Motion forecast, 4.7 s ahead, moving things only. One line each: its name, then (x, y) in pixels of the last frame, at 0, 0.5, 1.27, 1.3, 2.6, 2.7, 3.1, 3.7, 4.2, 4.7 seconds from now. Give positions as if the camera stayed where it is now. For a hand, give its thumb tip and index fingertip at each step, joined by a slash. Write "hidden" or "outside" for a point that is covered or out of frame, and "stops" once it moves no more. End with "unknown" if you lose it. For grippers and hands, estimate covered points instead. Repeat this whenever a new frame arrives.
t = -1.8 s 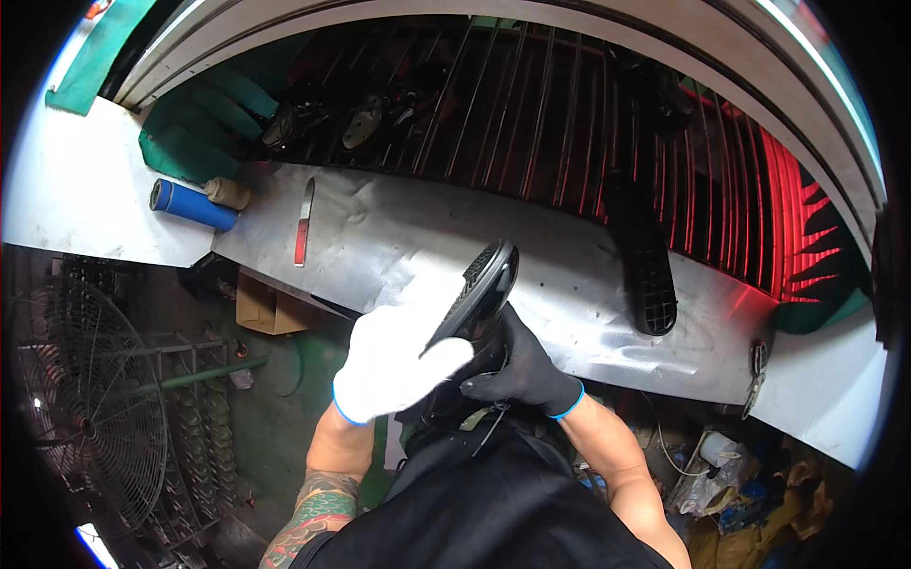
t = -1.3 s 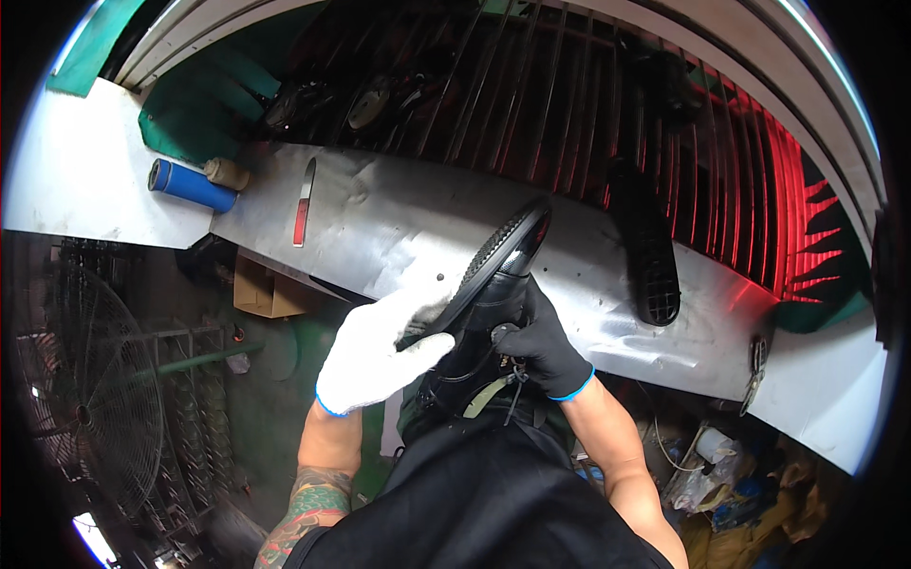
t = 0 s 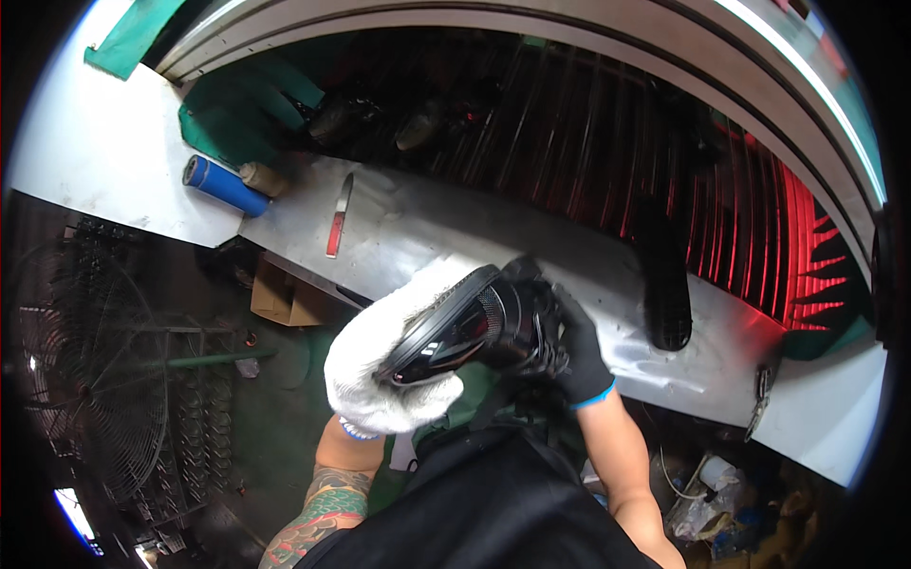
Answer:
black lace-up dress shoe: (477, 324) (534, 274) (510, 268) (510, 270) (466, 364) (461, 362) (482, 308) (488, 318) (482, 342) (475, 334)
left hand: (475, 389)/(386, 285) (490, 324)/(462, 242) (480, 241)/(475, 159) (482, 242)/(480, 158) (421, 445)/(425, 387) (406, 443)/(423, 382) (434, 375)/(418, 294) (451, 330)/(451, 327) (443, 247)/(445, 232) (429, 251)/(469, 240)
right hand: (557, 285)/(520, 277) (547, 273)/(560, 221) (502, 285)/(549, 197) (500, 286)/(547, 197) (475, 402)/(464, 354) (470, 398)/(446, 343) (482, 364)/(517, 282) (488, 391)/(482, 356) (486, 418)/(480, 382) (504, 399)/(515, 320)

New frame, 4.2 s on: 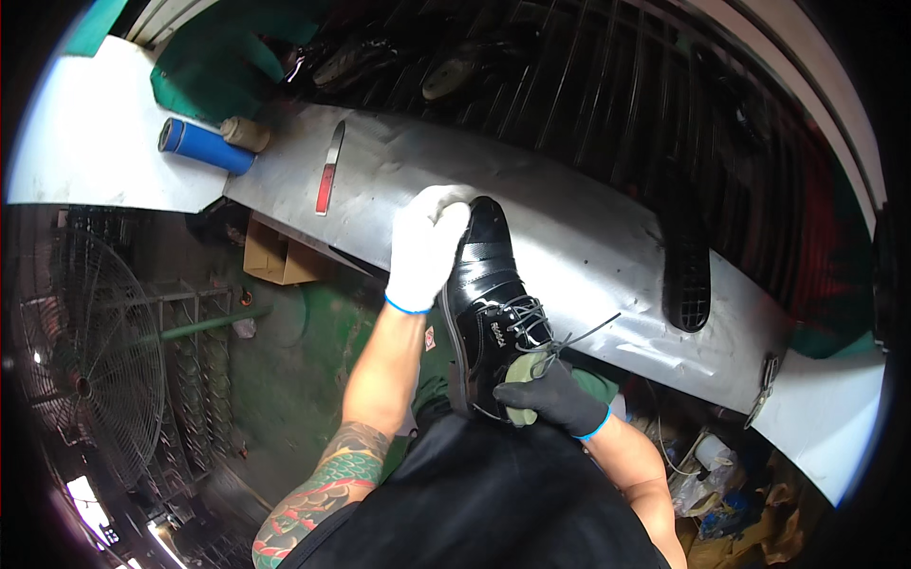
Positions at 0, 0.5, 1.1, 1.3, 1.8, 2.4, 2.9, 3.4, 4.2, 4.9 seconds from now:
black lace-up dress shoe: (491, 310) (483, 304) (517, 299) (503, 302) (507, 294) (489, 344) (490, 357) (555, 318) (563, 325) hidden
left hand: (450, 200)/(453, 183) (435, 207)/(480, 192) (416, 290)/(484, 217) (406, 242)/(496, 183) (439, 262)/(417, 200) (468, 376)/(480, 317) (453, 365)/(482, 317) (499, 362)/(495, 309) (490, 263)/(498, 265) (478, 276)/(477, 271)
right hand: (493, 395)/(487, 353) (514, 376)/(533, 291) (537, 382)/(549, 290) (548, 392)/(554, 282) (520, 408)/(523, 324) (517, 194)/(508, 244) (526, 270)/(523, 264) (530, 406)/(532, 353) (546, 428)/(528, 384) (666, 150)/(660, 142)

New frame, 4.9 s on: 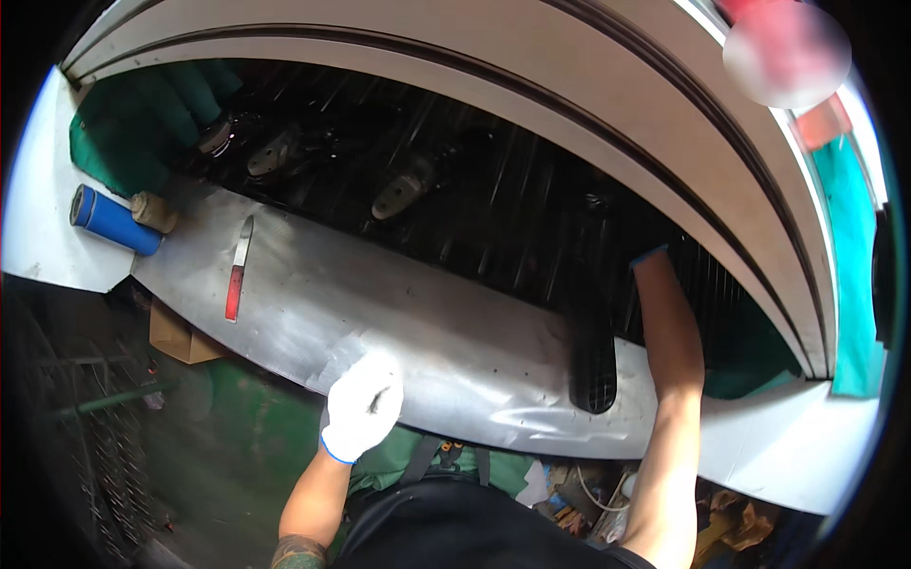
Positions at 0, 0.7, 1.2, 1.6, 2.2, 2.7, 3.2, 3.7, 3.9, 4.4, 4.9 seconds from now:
black lace-up dress shoe: (424, 175) (424, 175) (424, 175) (431, 172) (310, 413) (355, 420) (444, 428) (441, 429) (441, 431) (437, 429) (383, 409)
black rubber shoe sole: (589, 339) (589, 339) (583, 336) (579, 334) (478, 355) (447, 350) (430, 358) (428, 361) (426, 363) (441, 339) (415, 378)
black rubber shoe sole: hidden hidden (572, 294) (527, 332) stops
left hand: (392, 386)/(392, 384) (412, 395)/(405, 389) (390, 310)/(384, 274) (418, 213)/(416, 168) (293, 414)/(351, 429) (385, 473)/(307, 404) (413, 451)/(396, 414) (405, 451)/(385, 412) (407, 453)/(385, 412) (405, 475)/(365, 412) (371, 478)/(351, 405)
right hand: (578, 250)/(572, 237) (541, 182)/(548, 166) (560, 264)/(569, 229) (558, 364)/(556, 346) (515, 293)/(511, 262) (478, 341)/(487, 278) (472, 436)/(483, 328) (472, 434)/(472, 330) (471, 437)/(469, 335) (476, 450)/(455, 319) (411, 453)/(424, 350)

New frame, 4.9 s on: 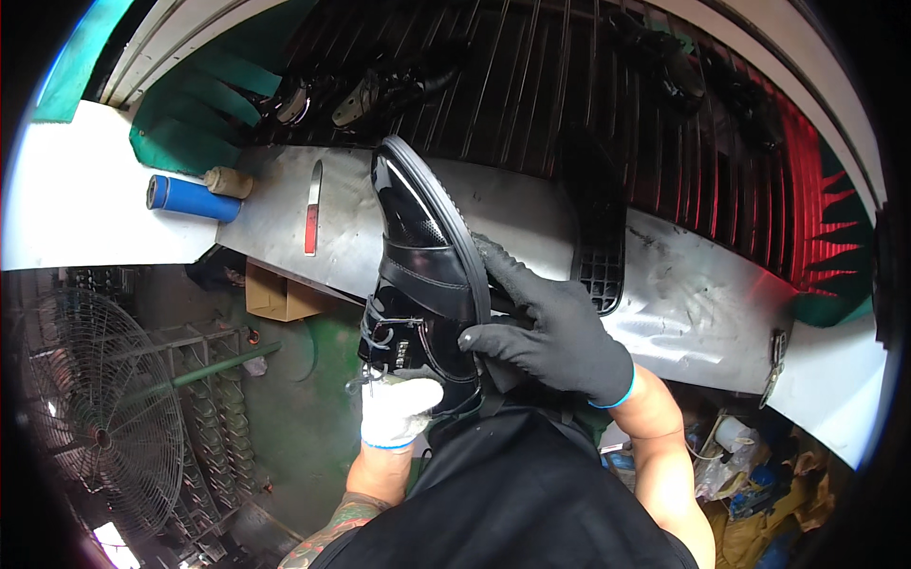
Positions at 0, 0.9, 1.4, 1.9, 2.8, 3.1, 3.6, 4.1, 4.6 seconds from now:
black lace-up dress shoe: (424, 284) (475, 302) (487, 310) (481, 340) (472, 350) (472, 349) (422, 320) (497, 266) (508, 263)
black rubber shoe sole: (474, 270) (526, 267) (463, 281) (461, 321) (442, 355) (441, 350) (390, 275) (456, 261) (450, 264)
left hand: (435, 388)/(419, 314) (471, 404)/(426, 320) (450, 376)/(459, 338) (423, 353)/(425, 330) (455, 234)/(457, 212) (415, 262)/(383, 226) (405, 387)/(282, 322) (469, 299)/(415, 199) (420, 220)/(416, 148)
right hand: (467, 348)/(474, 234) (539, 259)/(494, 233) (518, 293)/(540, 232) (487, 367)/(481, 284) (471, 373)/(495, 284) (466, 382)/(493, 290) (528, 258)/(497, 243) (510, 267)/(519, 167) (499, 283)/(534, 165)

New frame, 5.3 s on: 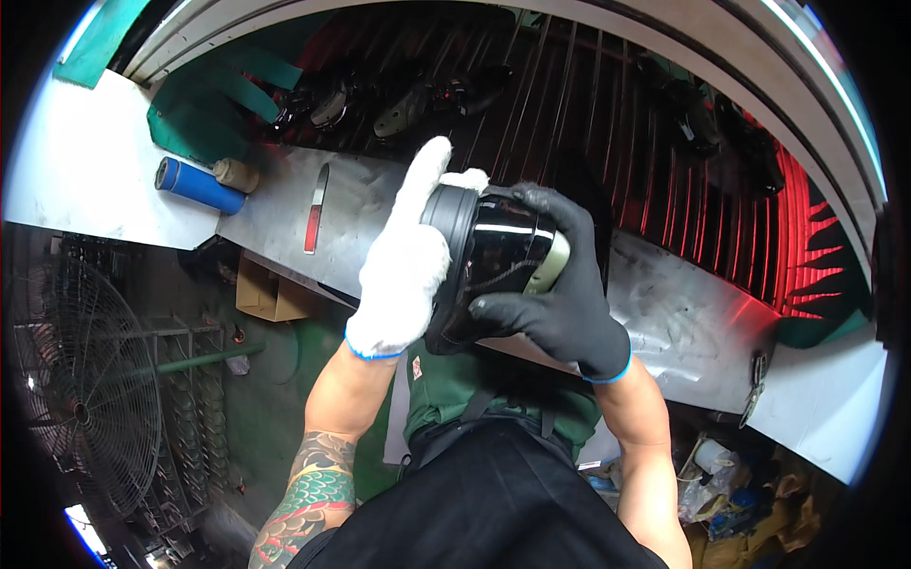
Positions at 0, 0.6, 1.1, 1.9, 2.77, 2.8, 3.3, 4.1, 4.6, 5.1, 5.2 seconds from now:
black lace-up dress shoe: (498, 263) (459, 358) (453, 302) (448, 319) (466, 327) (467, 323) (499, 332) (578, 208) (669, 134) hidden hidden
black lace-up dress shoe: (436, 100) (436, 100) (436, 100) (436, 100) (436, 100) (436, 100) (436, 100) (436, 100) (436, 100) (432, 92) (416, 85)
black rubber shoe sole: (450, 263) (425, 369) (421, 297) (419, 244) (420, 265) (420, 261) (461, 337) hidden hidden hidden hidden
black rubber shoe sole: (587, 199) (587, 199) (587, 199) (587, 199) (587, 199) (587, 199) (587, 199) (587, 199) (587, 199) (545, 238) (511, 254)
left hand: (431, 236)/(432, 149) (409, 428)/(410, 369) (407, 381)/(396, 311) (375, 306)/(383, 269) (410, 344)/(435, 246) (412, 338)/(439, 239) (415, 234)/(406, 224) (442, 281)/(444, 291) (447, 277)/(447, 277) (447, 139)/(448, 102) (441, 132)/(439, 100)
right hand: (473, 310)/(526, 187) (469, 389)/(457, 335) (471, 335)/(453, 275) (485, 396)/(492, 309) (507, 400)/(511, 306) (510, 400)/(514, 304) (521, 388)/(498, 369) (607, 247)/(602, 203) (639, 103)/(636, 81) (564, 201)/(557, 172) (553, 209)/(547, 181)

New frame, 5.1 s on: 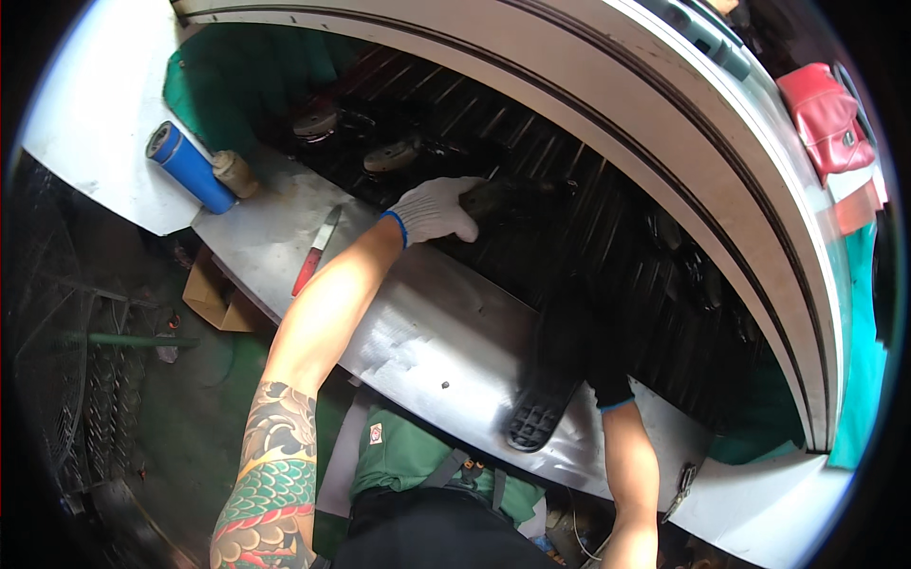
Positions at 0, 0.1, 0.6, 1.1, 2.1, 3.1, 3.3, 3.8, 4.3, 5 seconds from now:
black lace-up dress shoe: (505, 203) (499, 196) (456, 253) (430, 261) (471, 462) (643, 477) (656, 476) (632, 476) (626, 471) (589, 457)
black rubber shoe sole: (555, 370) (518, 374) (516, 375) (516, 375) (509, 371) (561, 380) (563, 382) (551, 387) (548, 386) (491, 383)
left hand: (474, 230)/(482, 186) (476, 225)/(476, 183) (433, 364)/(407, 318) (429, 361)/(400, 318) (348, 408)/(417, 416) (450, 464)/(443, 426) (458, 465)/(450, 418) (446, 460)/(437, 420) (442, 465)/(434, 419) (403, 483)/(383, 419)
right hand: (561, 319)/(562, 290) (549, 324)/(550, 295) (608, 189)/(615, 170) (617, 191)/(627, 174) (526, 293)/(530, 278) (541, 461)/(597, 368) (542, 460)/(594, 369) (536, 462)/(577, 374) (537, 464)/(572, 369) (486, 477)/(511, 338)

